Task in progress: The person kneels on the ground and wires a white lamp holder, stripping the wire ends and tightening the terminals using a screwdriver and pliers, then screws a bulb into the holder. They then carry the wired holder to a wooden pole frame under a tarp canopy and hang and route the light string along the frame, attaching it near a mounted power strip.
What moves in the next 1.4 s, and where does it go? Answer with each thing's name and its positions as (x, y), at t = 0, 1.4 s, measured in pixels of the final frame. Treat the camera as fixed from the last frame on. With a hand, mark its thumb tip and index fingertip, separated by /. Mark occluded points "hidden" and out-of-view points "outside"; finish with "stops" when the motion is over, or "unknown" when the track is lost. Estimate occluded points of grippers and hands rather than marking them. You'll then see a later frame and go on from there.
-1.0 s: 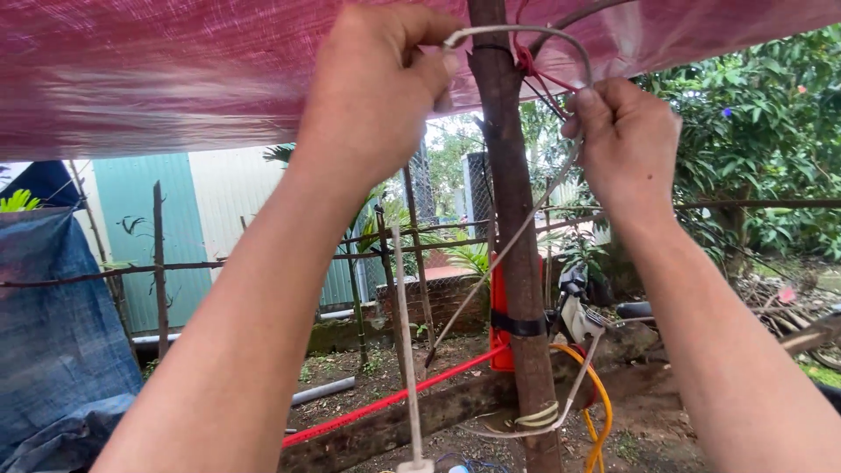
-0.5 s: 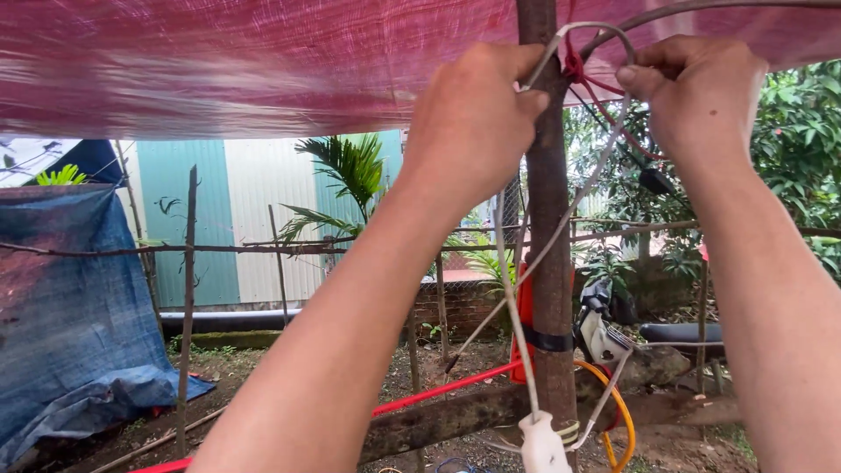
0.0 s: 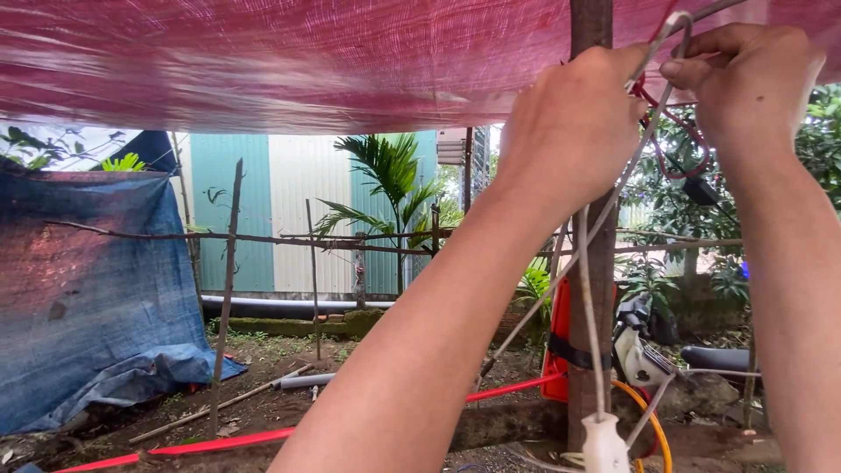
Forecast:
grey electrical cord with white plug: (664, 32) (571, 75)
left hand: (632, 109)/(655, 63) (511, 145)/(535, 96)
right hand: (658, 65)/(681, 55) (641, 76)/(631, 35)

